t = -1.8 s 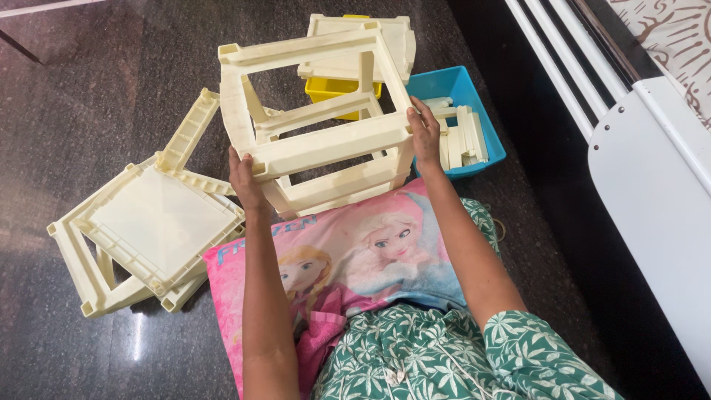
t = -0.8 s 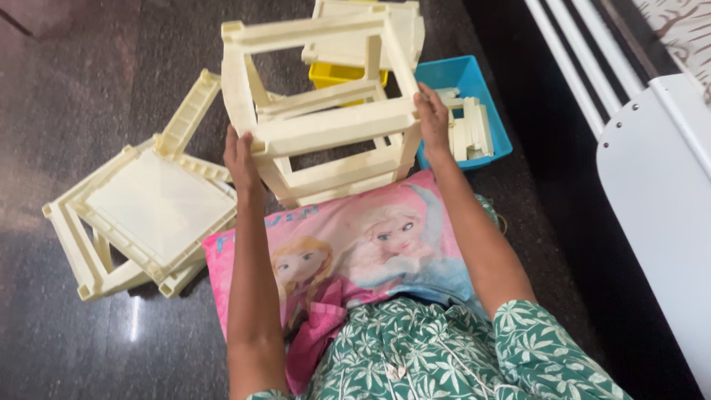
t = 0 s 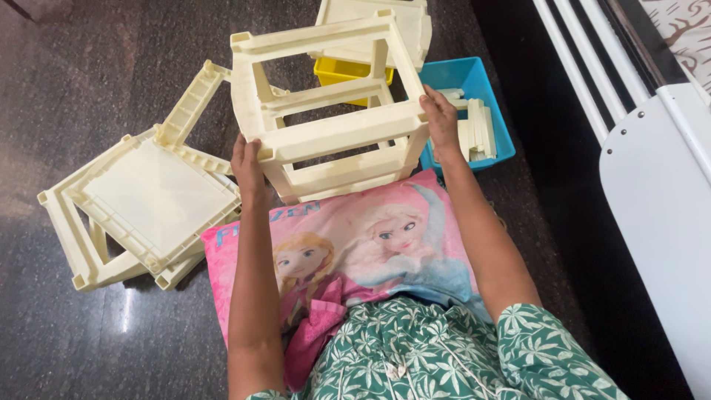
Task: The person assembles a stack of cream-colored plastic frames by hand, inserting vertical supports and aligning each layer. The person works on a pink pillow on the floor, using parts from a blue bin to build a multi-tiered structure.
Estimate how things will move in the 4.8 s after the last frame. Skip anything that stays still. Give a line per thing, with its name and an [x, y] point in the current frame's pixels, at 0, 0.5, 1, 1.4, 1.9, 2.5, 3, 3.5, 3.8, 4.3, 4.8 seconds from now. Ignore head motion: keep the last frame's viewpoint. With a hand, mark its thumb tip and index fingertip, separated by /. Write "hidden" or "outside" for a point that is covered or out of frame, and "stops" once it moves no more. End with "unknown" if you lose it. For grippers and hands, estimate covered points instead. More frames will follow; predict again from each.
left hand: [254, 141]/[245, 131] [255, 141]/[240, 124] [255, 145]/[251, 127] [268, 109]/[247, 78] [272, 118]/[247, 80] [271, 127]/[244, 88] [283, 137]/[244, 100] [284, 123]/[245, 98] [282, 123]/[245, 99] stops
right hand: [422, 97]/[420, 86] [421, 96]/[418, 85] [420, 101]/[418, 87] [390, 81]/[398, 48] [395, 88]/[402, 41] [395, 94]/[402, 45] stops

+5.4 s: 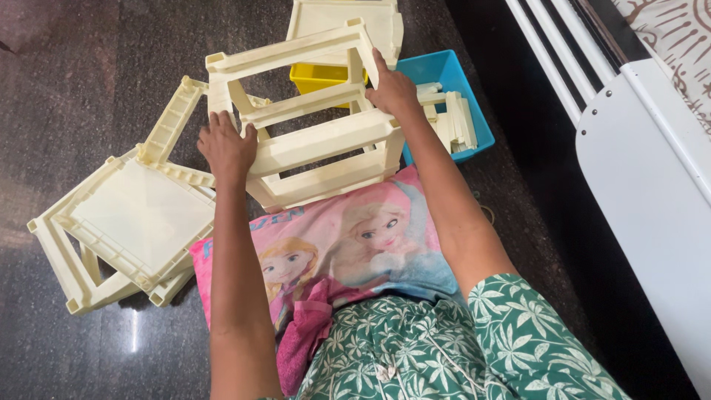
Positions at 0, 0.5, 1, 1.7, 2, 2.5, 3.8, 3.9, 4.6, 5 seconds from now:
left hand: [251, 127]/[221, 111] [243, 116]/[211, 95] [257, 124]/[230, 108] [254, 120]/[210, 89] [257, 123]/[222, 105] [258, 127]/[227, 106] [252, 131]/[224, 110] [251, 129]/[222, 110] [244, 122]/[228, 117] [252, 124]/[239, 121]
right hand: [368, 95]/[378, 46] [364, 81]/[378, 42] [360, 93]/[370, 55] [361, 95]/[377, 48] [357, 80]/[376, 34] [366, 95]/[382, 45] [368, 90]/[382, 47] [368, 89]/[383, 48] [367, 82]/[383, 49] [367, 81]/[383, 51]

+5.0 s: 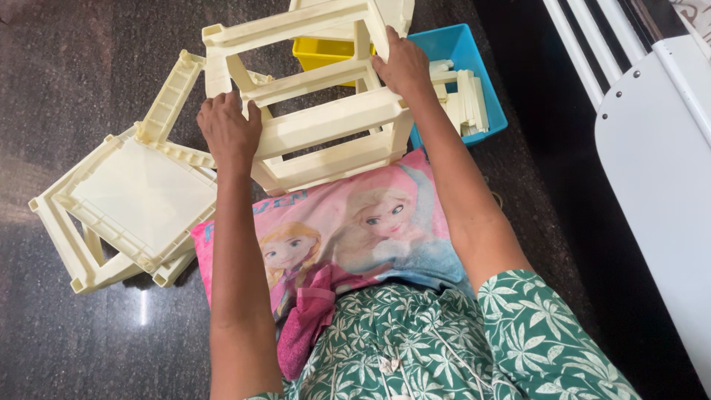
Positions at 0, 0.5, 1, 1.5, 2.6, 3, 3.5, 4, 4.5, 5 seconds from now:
cream plastic tiered frame rack: [309, 91] [309, 92] [307, 89] [308, 89] [310, 101] [309, 95] [307, 91] [299, 97] [297, 100] [292, 103]
blue plastic bin: [458, 84] [458, 84] [458, 84] [458, 84] [458, 84] [458, 84] [453, 87] [456, 99] [460, 112] [460, 112]
left hand: [252, 104]/[238, 101] [285, 111]/[266, 132] [274, 107]/[261, 127] [269, 106]/[260, 127] [262, 107]/[255, 116] [261, 109]/[254, 119] [263, 109]/[253, 118] [259, 112]/[249, 118] [254, 110]/[251, 112] [253, 118]/[249, 119]
right hand: [375, 58]/[393, 25] [377, 57]/[395, 23] [374, 67]/[393, 21] [374, 62]/[392, 22] [375, 66]/[390, 40] [398, 52]/[403, 46] [444, 156]/[456, 141] [443, 149]/[456, 155] [475, 119]/[508, 100] [458, 132]/[496, 113]

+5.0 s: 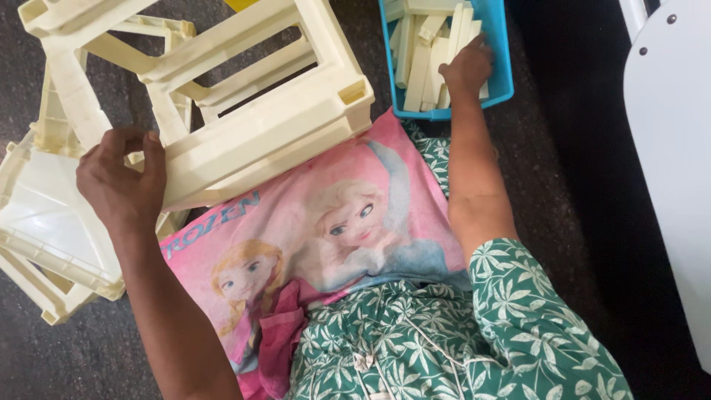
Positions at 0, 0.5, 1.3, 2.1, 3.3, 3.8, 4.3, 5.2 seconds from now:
cream plastic tiered frame rack: [206, 89] [203, 78] [221, 100] stops
cream plastic support post: [471, 44] outside [119, 120] [337, 77] outside outside outside outside
cream plastic support post: [463, 33] outside [107, 148] [115, 149] [102, 138] [108, 133] [117, 145] [25, 27]
cream plastic support post: [454, 33] [450, 1] [120, 145] [123, 142] [127, 145] [132, 143] [144, 143] [120, 141]
left hand: [146, 145]/[141, 145] [144, 137]/[139, 136] [132, 131]/[130, 112] [141, 127]/[143, 117] [151, 128]/[148, 117] [156, 129]/[155, 118] [160, 128]/[163, 120] [135, 129]/[138, 121]
right hand: [439, 68]/[487, 35] outside [175, 134]/[165, 81] [338, 93]/[329, 41] outside outside [205, 167]/[183, 105] outside

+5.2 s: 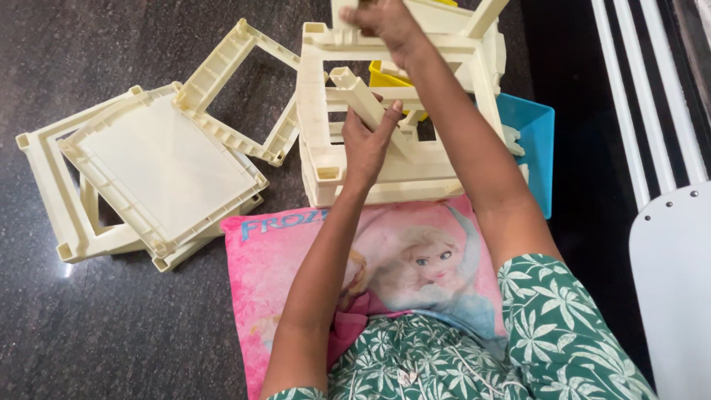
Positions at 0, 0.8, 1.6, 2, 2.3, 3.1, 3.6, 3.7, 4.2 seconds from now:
cream plastic support post: [344, 18] [316, 9] outside outside stops
cream plastic support post: [367, 106] [374, 108] [378, 115] [363, 109] [347, 97] [382, 139] [315, 137] [315, 143] [343, 135]
left hand: [397, 104]/[381, 101] [402, 106]/[387, 104] [404, 112]/[390, 106] [389, 107]/[375, 105] [375, 96]/[366, 94] [364, 162]/[352, 136] [333, 175]/[325, 164] [332, 179]/[323, 168] [338, 175]/[331, 156]
right hand: [353, 10]/[355, 6] [319, 16]/[322, 3] [315, 30]/[322, 3] [327, 42]/[329, 14] [382, 132]/[375, 111] [392, 145]/[411, 108] [466, 177]/[480, 146] [482, 172]/[495, 146] [495, 175]/[501, 160]

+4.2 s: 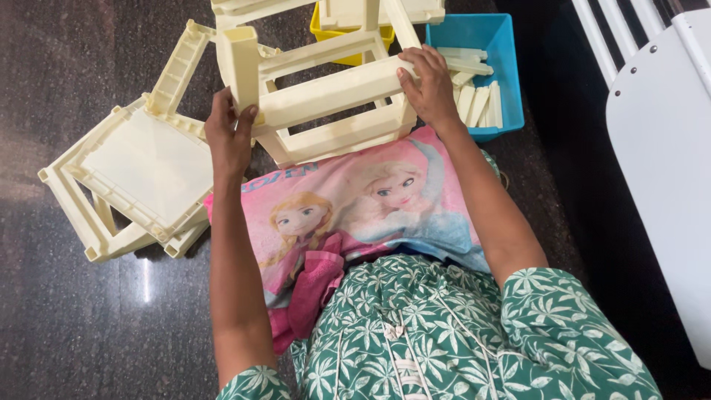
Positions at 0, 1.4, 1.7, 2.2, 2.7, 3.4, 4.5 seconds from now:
cream plastic support post: [242, 71] [223, 80] [229, 89] [225, 93] [225, 91] [219, 97] [216, 88]
cream plastic support post: hidden hidden hidden [468, 107] [468, 107] [461, 112] [494, 15]
left hand: [253, 109]/[240, 94] [252, 113]/[243, 103] [256, 118]/[247, 110] [253, 118]/[245, 104] [261, 107]/[236, 88] [253, 102]/[228, 95] [249, 97]/[232, 94]
right hand: [400, 71]/[403, 55] [400, 71]/[402, 56] [401, 72]/[404, 56] [459, 87]/[470, 76] [447, 114]/[464, 104] [445, 121]/[468, 112] [478, 42]/[483, 26]

